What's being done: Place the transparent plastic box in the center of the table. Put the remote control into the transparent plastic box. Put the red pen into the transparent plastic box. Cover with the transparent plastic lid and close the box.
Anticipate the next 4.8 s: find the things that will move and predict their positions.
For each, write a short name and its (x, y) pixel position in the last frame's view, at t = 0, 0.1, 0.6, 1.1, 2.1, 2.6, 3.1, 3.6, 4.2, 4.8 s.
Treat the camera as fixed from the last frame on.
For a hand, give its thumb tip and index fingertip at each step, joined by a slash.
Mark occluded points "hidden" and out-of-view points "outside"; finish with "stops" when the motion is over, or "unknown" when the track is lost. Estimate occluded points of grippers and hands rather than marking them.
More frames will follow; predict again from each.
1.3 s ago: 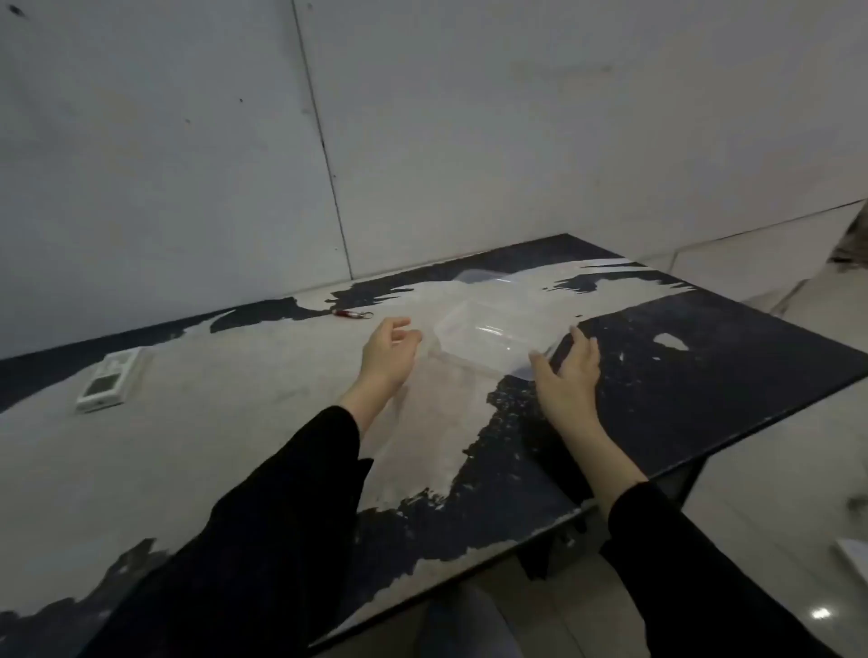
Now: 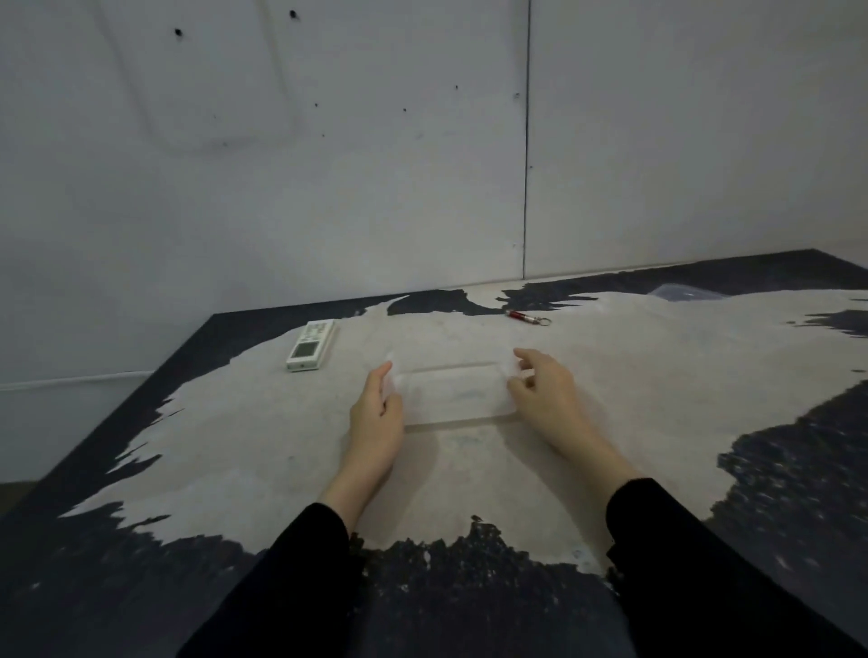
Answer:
white remote control: (312, 345) (312, 345) (314, 347) (393, 307) (440, 377) (451, 379) stops
red pen: (526, 317) (526, 317) (526, 317) (526, 317) (526, 317) (523, 315) (451, 366) (438, 389) (452, 419) (452, 419)
left hand: (393, 385)/(394, 359) (396, 385)/(402, 363) (338, 359)/(305, 351) (385, 336)/(378, 316) (402, 369)/(414, 376) (407, 373)/(421, 374) (431, 378)/(430, 351) (417, 386)/(414, 379) (405, 382)/(404, 367) (446, 386)/(441, 368)
right hand: (514, 378)/(514, 351) (515, 375)/(514, 346) (508, 376)/(505, 347) (510, 371)/(503, 345) (526, 345)/(522, 338) (526, 317)/(530, 315) (455, 365)/(453, 364) (471, 390)/(471, 388) (488, 351)/(481, 353) (681, 331)/(692, 310)

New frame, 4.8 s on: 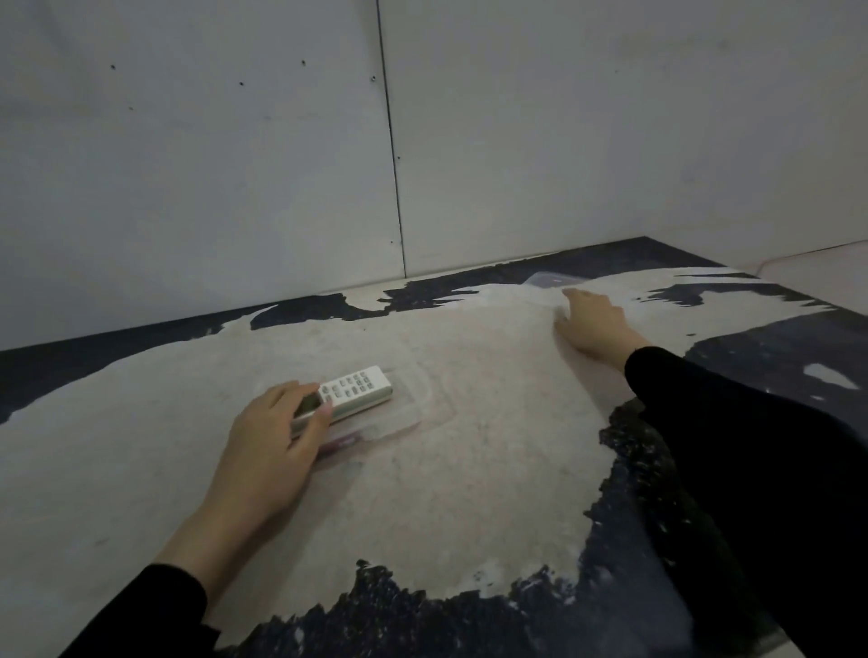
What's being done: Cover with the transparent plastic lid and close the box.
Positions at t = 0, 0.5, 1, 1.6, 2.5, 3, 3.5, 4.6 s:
transparent plastic box: (359, 407) (359, 407) (359, 407) (359, 407) (350, 409) (344, 411) (241, 421) (49, 353)
white remote control: (342, 397) (342, 397) (342, 397) (342, 397) (342, 397) (342, 397) (243, 408) (47, 348)
red pen: (346, 441) (346, 441) (346, 441) (346, 441) (346, 441) (346, 441) (248, 450) (50, 374)
transparent plastic lid: (557, 289) (514, 296) (349, 378) (329, 386) (340, 386) (333, 388) (214, 410) (27, 337)
left hand: (325, 406)/(319, 384) (339, 407)/(339, 398) (301, 384)/(272, 339) (303, 415)/(304, 385) (325, 384)/(324, 359) (308, 381)/(302, 365) (183, 465)/(200, 443) (12, 397)/outside
right hand: (561, 316)/(568, 296) (561, 288)/(551, 280) (373, 336)/(372, 344) (341, 349)/(341, 339) (341, 385)/(364, 350) (361, 375)/(366, 381) (268, 457)/(264, 422) (86, 387)/(75, 352)

